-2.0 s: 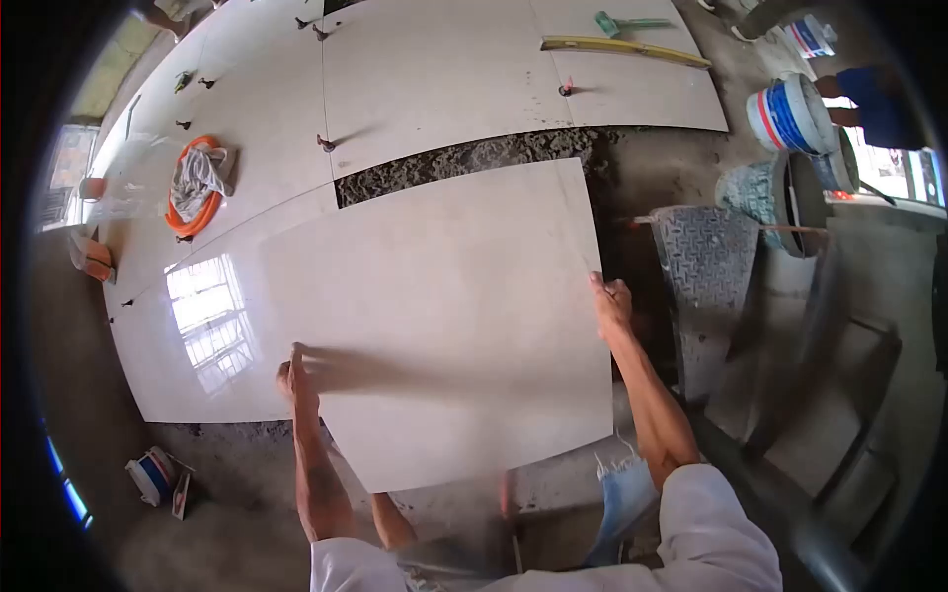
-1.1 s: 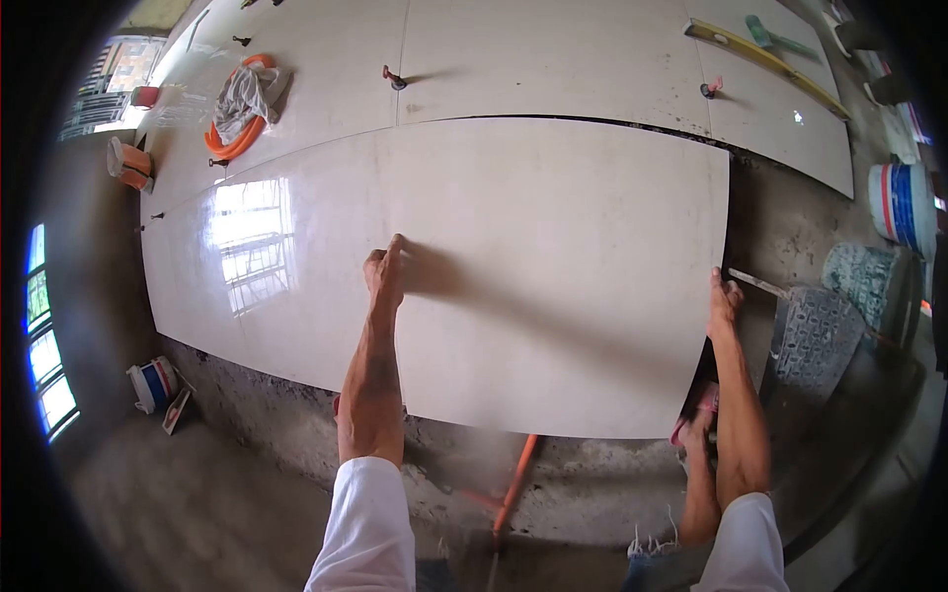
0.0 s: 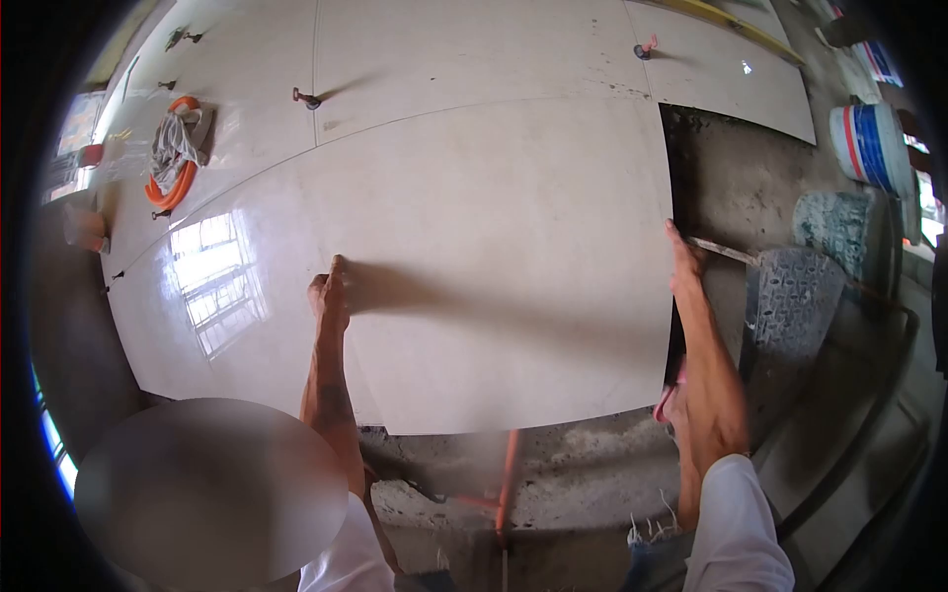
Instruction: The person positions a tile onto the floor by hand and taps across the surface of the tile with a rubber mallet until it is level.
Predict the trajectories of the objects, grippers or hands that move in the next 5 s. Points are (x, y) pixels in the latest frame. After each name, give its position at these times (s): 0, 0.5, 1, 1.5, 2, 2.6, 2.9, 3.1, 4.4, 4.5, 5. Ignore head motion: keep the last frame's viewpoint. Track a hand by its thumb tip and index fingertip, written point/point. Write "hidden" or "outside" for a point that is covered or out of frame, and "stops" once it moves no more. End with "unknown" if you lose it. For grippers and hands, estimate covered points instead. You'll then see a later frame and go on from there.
left hand: (336, 255)/(342, 276) (340, 252)/(344, 276) (338, 256)/(339, 281) (285, 260)/(281, 278) (422, 392)/(359, 365) (424, 380)/(357, 362) (433, 377)/(364, 363) (436, 340)/(360, 290) (546, 232)/(529, 125) stops
right hand: (665, 220)/(672, 228) (666, 219)/(666, 229) (667, 220)/(658, 226) (659, 230)/(666, 237) (544, 356)/(566, 285) (519, 313)/(524, 233) (516, 324)/(505, 251) (523, 314)/(509, 259) (594, 238)/(629, 200) (626, 169)/(660, 143) outside

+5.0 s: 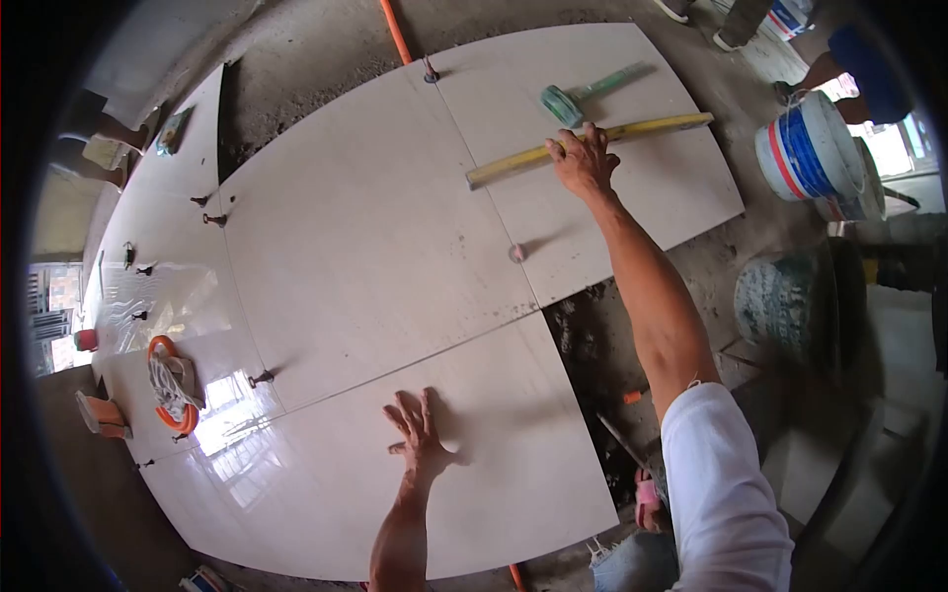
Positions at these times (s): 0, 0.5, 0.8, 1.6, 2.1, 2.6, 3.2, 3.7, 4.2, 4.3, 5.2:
green rubber mallet: (588, 93) (588, 93) (570, 94) (435, 240) (402, 577) (423, 555) (384, 505) (378, 498) (372, 493) (374, 490) (425, 491)
left hand: (471, 467)/(424, 393) (471, 463)/(424, 391) (473, 463)/(423, 394) (468, 464)/(421, 412) outside (414, 579)/(407, 576) (381, 531)/(371, 526) (383, 527)/(370, 515) (387, 529)/(373, 521) (387, 524)/(372, 517) (418, 513)/(406, 518)
right hand: (549, 146)/(561, 139) (550, 122)/(561, 124) (530, 115)/(530, 113) (414, 531)/(415, 456) (384, 557)/(378, 551) (419, 499)/(437, 482) (421, 492)/(437, 477) (421, 494)/(438, 477) (424, 497)/(439, 481) (422, 495)/(433, 480) (484, 522)/(495, 503)

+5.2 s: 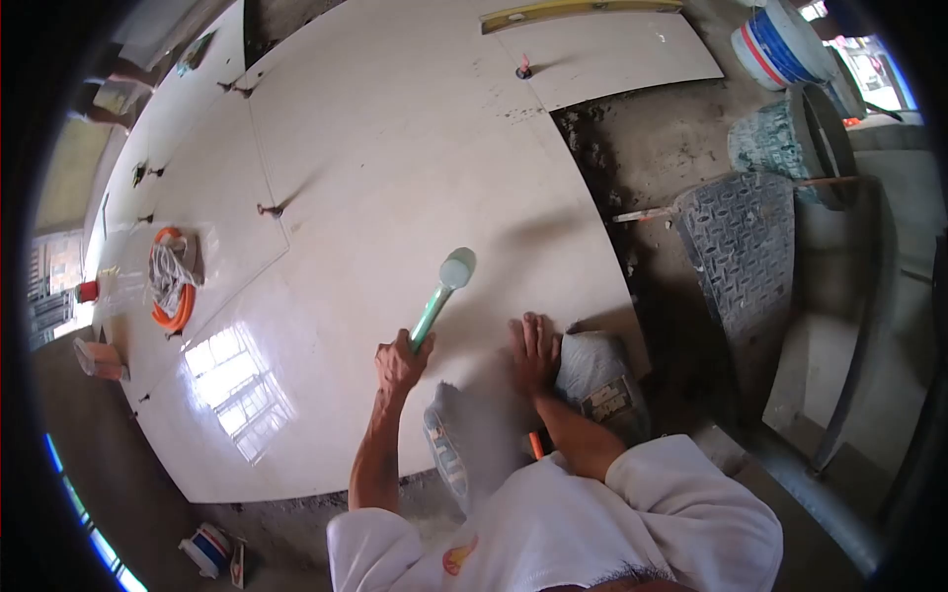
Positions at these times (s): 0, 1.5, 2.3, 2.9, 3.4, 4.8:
green rubber mallet: (436, 303) (417, 439) (394, 410) (389, 357) (391, 393) (413, 426)
left hand: (427, 339)/(412, 349) (434, 471)/(416, 475) (421, 446)/(421, 453) (418, 386)/(412, 385) (421, 417)/(421, 427) (442, 459)/(437, 464)
right hand: (504, 348)/(516, 321) (491, 357)/(501, 333) (483, 311)/(484, 271) (485, 312)/(486, 274) unknown

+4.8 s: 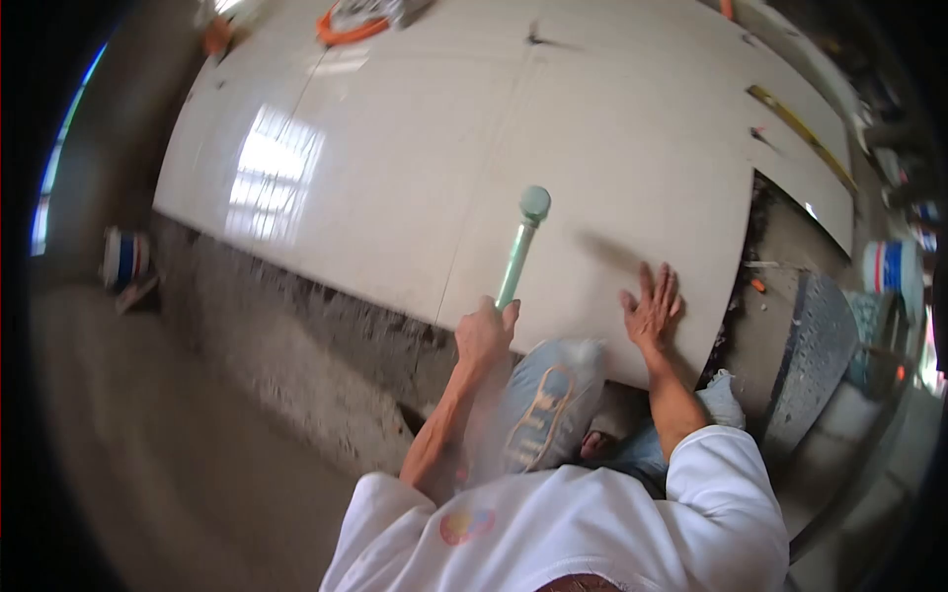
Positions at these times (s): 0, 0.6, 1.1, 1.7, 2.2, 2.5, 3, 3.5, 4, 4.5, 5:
green rubber mallet: (518, 255) (506, 238) (544, 192) (738, 144) (651, 161) (577, 185) (577, 202) (555, 188) (549, 234) (551, 241) (562, 174)
left hand: (514, 306)/(493, 313) (508, 277)/(495, 297) (556, 233)/(533, 251) (748, 181)/(727, 183) (659, 191)/(638, 198) (582, 226)/(562, 237) (590, 247)/(569, 264) (567, 225)/(548, 245) (562, 276)/(538, 285) (557, 279)/(535, 289) (546, 220)/(524, 214)
right hand: (626, 293)/(647, 264) (664, 211)/(684, 191) (669, 144)/(694, 125) (671, 268)/(699, 220) (673, 270)/(694, 222) (677, 276)/(696, 220) (643, 262)/(654, 198) (627, 263)/(633, 196) (627, 270)/(626, 201) (622, 274)/(623, 201) (621, 277)/(634, 207)

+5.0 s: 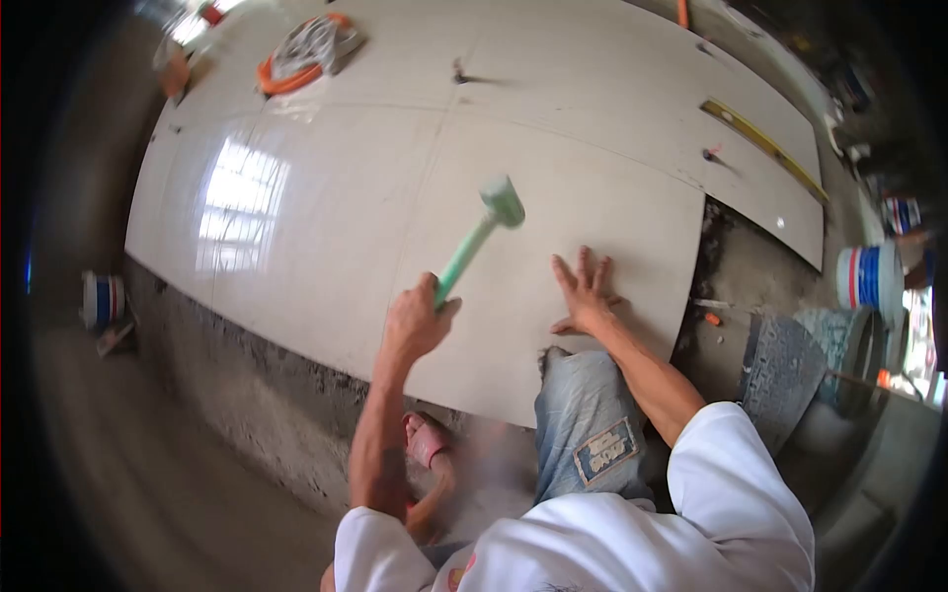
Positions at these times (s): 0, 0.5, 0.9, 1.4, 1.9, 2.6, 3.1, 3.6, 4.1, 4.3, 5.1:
green rubber mallet: (470, 246) (461, 288) (451, 315) (461, 321) (469, 297) (445, 241) (476, 320) (470, 327) (497, 308) (566, 253) (597, 224)
left hand: (454, 298)/(431, 292) (431, 331)/(425, 315) (445, 358)/(435, 348) (450, 367)/(443, 362) (457, 350)/(444, 349) (429, 294)/(419, 286) (453, 363)/(448, 354) (464, 364)/(454, 363) (488, 354)/(478, 352) (558, 298)/(541, 290) (589, 266)/(573, 276)
right hand: (551, 335)/(563, 260) (551, 334)/(562, 262) (541, 331)/(554, 265) (566, 168)/(599, 141) (567, 171)/(595, 146) (581, 162)/(595, 148) (585, 165)/(595, 147) (598, 195)/(612, 167) (638, 241)/(662, 217) (639, 244)/(663, 220) (642, 248)/(657, 236)

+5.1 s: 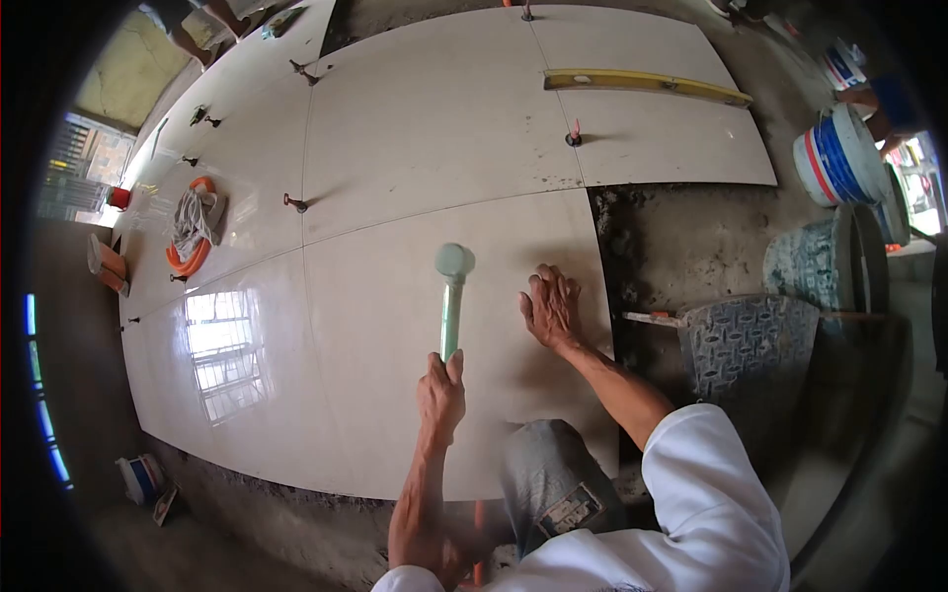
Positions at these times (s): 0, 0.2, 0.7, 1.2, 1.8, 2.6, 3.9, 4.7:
green rubber mallet: (450, 311) (435, 353) (410, 357) (417, 375) (410, 412) (424, 399) (514, 322) (493, 308)
left hand: (455, 360)/(448, 373) (453, 368)/(447, 379) (427, 392)/(421, 407) (449, 417)/(429, 418) (431, 440)/(427, 450) (444, 434)/(443, 445) (512, 369)/(493, 378) (508, 352)/(489, 361)
right hand: (525, 297)/(534, 278) (524, 297)/(532, 277) (519, 295)/(528, 267) (513, 291)/(525, 252) (515, 348)/(527, 308) (533, 331)/(539, 295) (537, 338)/(549, 295) (541, 339)/(551, 297)

